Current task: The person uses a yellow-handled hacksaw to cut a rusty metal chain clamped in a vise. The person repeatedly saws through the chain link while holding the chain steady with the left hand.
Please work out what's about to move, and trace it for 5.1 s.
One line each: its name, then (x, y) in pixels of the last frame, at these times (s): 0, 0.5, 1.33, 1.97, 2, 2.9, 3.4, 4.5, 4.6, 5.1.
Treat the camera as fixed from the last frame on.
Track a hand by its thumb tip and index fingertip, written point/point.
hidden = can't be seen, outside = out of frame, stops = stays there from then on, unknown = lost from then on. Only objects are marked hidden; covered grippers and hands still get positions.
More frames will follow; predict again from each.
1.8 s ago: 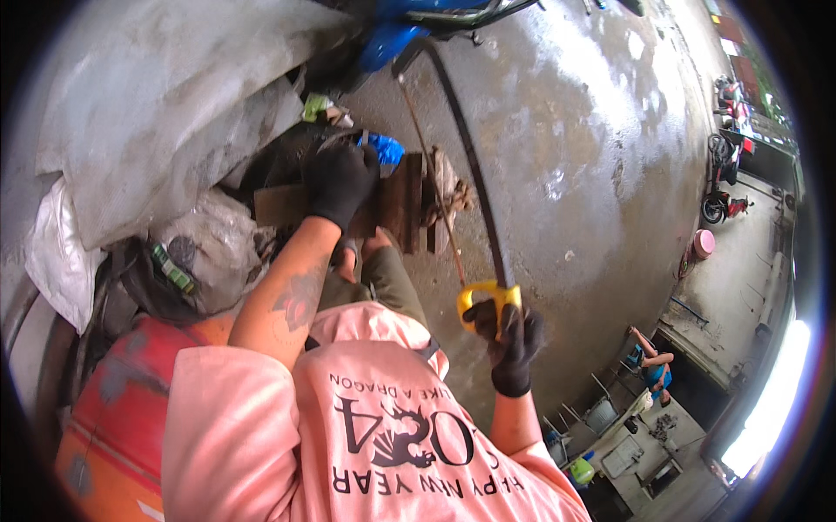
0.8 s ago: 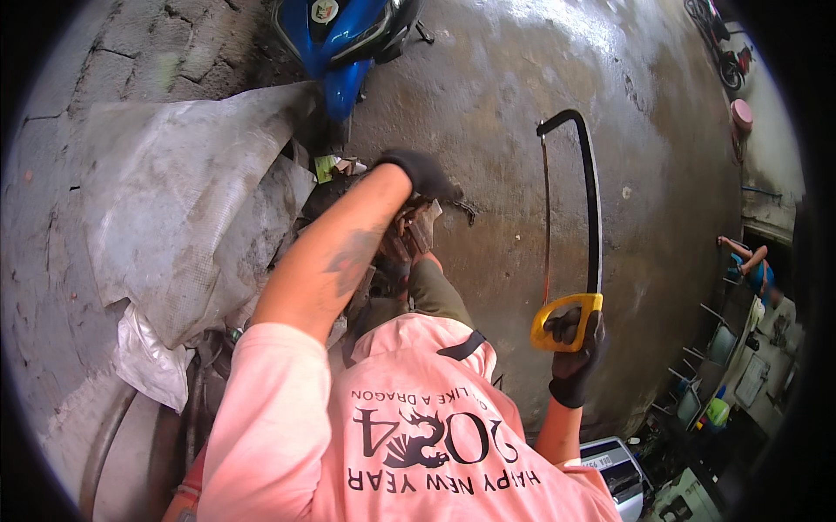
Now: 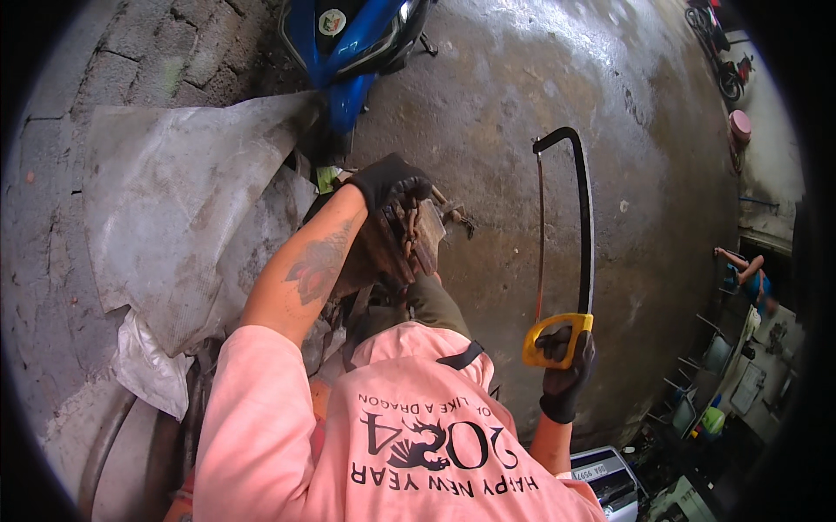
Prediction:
yellow-handled hacksaw: (585, 248) (580, 235) (406, 192) (390, 208) (391, 208) (443, 228) (432, 228) (433, 231) (399, 223) (393, 217)
left hand: (422, 193)/(421, 194) (412, 185)/(428, 183) (379, 242)/(365, 227) (383, 248)/(370, 231) (383, 247)/(370, 231) (376, 240)/(361, 222) (405, 236)/(393, 229) (400, 231)/(387, 228) stops
right hand: (590, 338)/(565, 337) (584, 359)/(564, 352) (488, 303)/(477, 278) (480, 287)/(473, 286) (480, 287)/(472, 285) (523, 322)/(513, 312) (515, 314)/(507, 308) (511, 297)/(503, 293) (484, 279)/(476, 269) (481, 275)/(477, 273)

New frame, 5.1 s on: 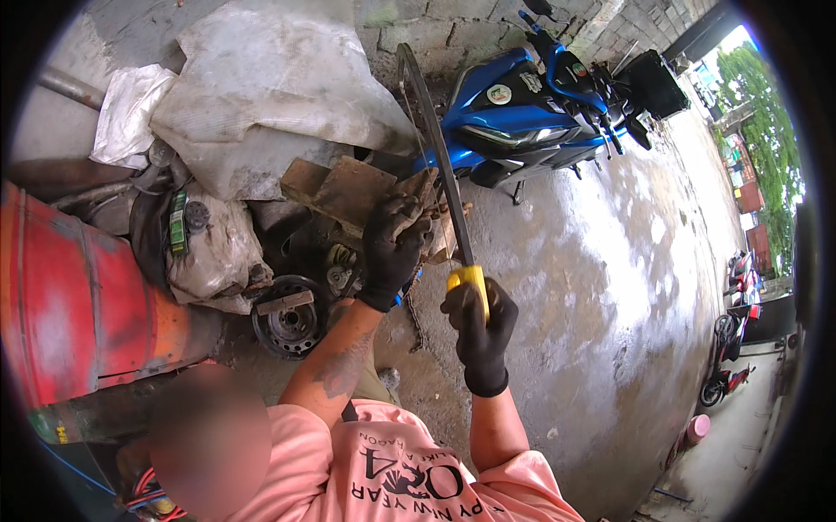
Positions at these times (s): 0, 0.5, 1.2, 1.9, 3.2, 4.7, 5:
yellow-handled hacksaw: (448, 183) (454, 184) (474, 241) (449, 180) (480, 210) (462, 183) (484, 259)
right hand: (466, 300)/(456, 305) (477, 298)/(463, 302) (488, 373)/(467, 371) (471, 295)/(462, 298) (471, 345)/(475, 308) (468, 314)/(469, 315) (476, 385)/(472, 389)

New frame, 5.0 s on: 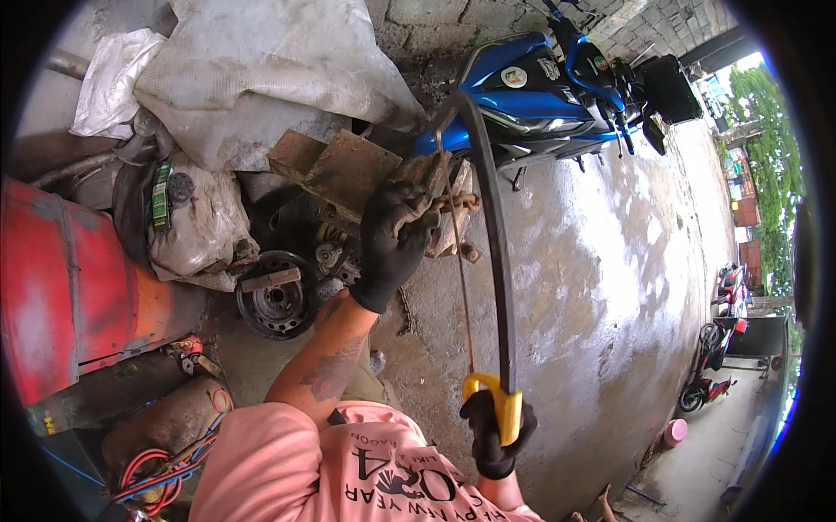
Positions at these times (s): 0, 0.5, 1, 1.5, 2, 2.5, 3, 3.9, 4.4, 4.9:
yellow-handled hacksaw: (498, 258) (497, 236) (494, 233) (487, 207) (489, 181) (475, 162) (482, 174) (484, 181) (492, 272) (489, 257)
right hand: (478, 396)/(473, 398) (478, 373)/(474, 378) (477, 377)/(475, 377) (477, 355)/(477, 354) (486, 328)/(482, 329) (470, 303)/(468, 312) (473, 322)/(472, 321) (474, 324)/(469, 319) (466, 412)/(465, 412) (469, 393)/(469, 393)

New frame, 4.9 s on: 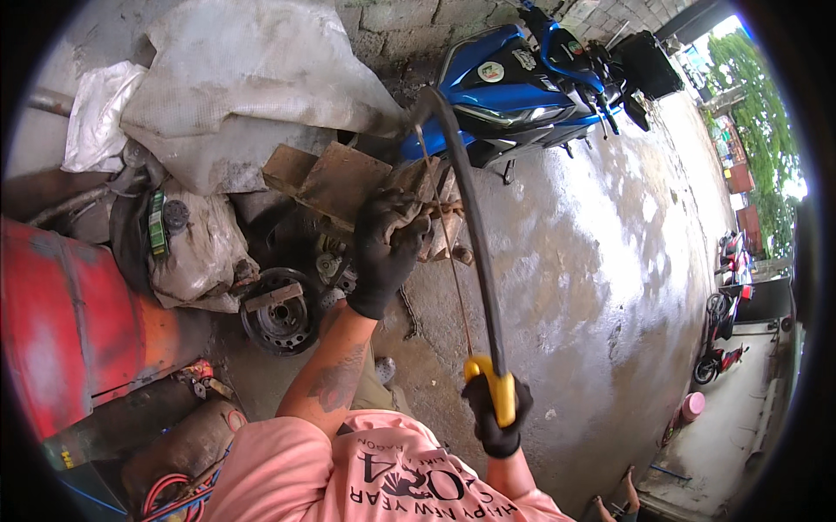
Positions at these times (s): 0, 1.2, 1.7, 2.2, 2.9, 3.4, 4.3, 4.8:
yellow-handled hacksaw: (481, 254) (476, 154) (519, 165) (484, 176) (406, 217) (381, 207) (454, 186) (498, 137)
left hand: (421, 218)/(409, 212) (424, 209)/(409, 207) (432, 217)/(414, 216) (430, 215)/(414, 210) (388, 215)/(381, 199) (369, 220)/(364, 198) (415, 226)/(406, 219) (428, 224)/(413, 222)
right hand: (474, 389)/(474, 389) (481, 297)/(472, 290) (526, 283)/(514, 304) (459, 317)/(460, 296) (416, 349)/(434, 335) (413, 359)/(432, 333) (442, 328)/(442, 326) (471, 275)/(464, 282)

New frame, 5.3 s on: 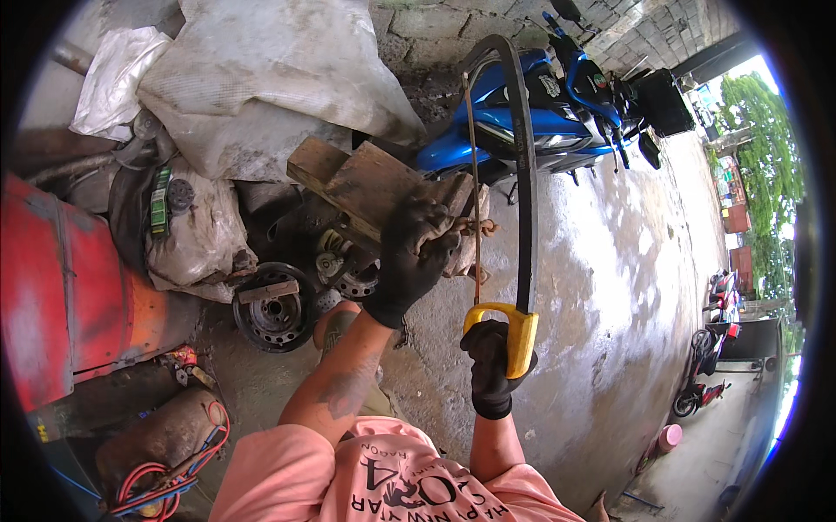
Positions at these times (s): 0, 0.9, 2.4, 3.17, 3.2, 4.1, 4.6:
yellow-handled hacksaw: (526, 202) (507, 236) (487, 254) (494, 228) (493, 241) (418, 224) (439, 238)
left hand: (450, 236)/(443, 224) (445, 231)/(436, 223) (445, 234)/(436, 225) (438, 236)/(434, 226) (439, 237)/(435, 228) (409, 230)/(404, 213) (411, 228)/(409, 217)
right hand: (491, 337)/(480, 337) (471, 367)/(461, 366) (456, 384)/(452, 382) (456, 355)/(450, 360) (453, 372)/(450, 376) (423, 361)/(439, 356) (424, 374)/(436, 366)

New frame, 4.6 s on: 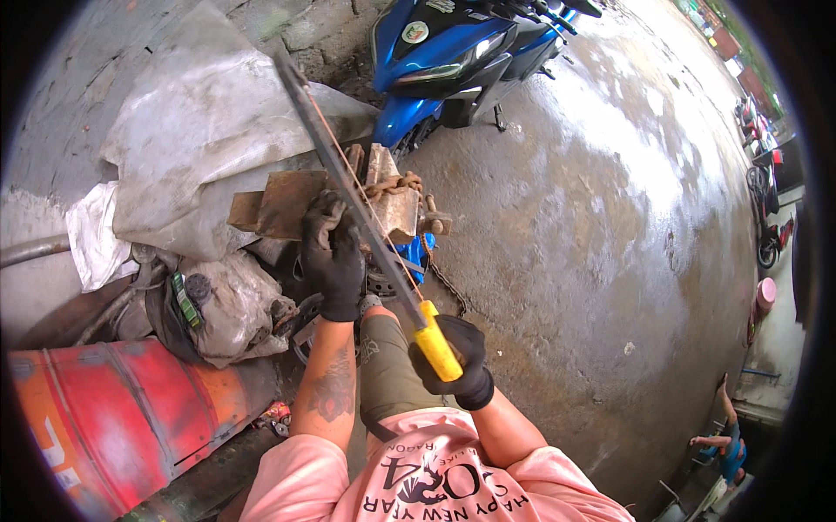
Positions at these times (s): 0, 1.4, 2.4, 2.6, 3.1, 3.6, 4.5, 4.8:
yellow-handled hacksaw: (363, 219) (443, 192) (475, 232) (396, 160) (458, 214) (480, 252) (441, 170) (408, 186)
left hand: (347, 221)/(341, 213) (371, 209)/(355, 207) (369, 210)/(351, 201) (367, 208)/(351, 199) (365, 204)/(350, 200) (365, 206)/(348, 203) stops
right hand: (415, 354)/(420, 342) (462, 341)/(461, 346) (486, 375)/(483, 369) (433, 302)/(437, 306) (474, 364)/(477, 353) (490, 396)/(488, 391) (454, 324)/(454, 330) (438, 331)/(437, 335)

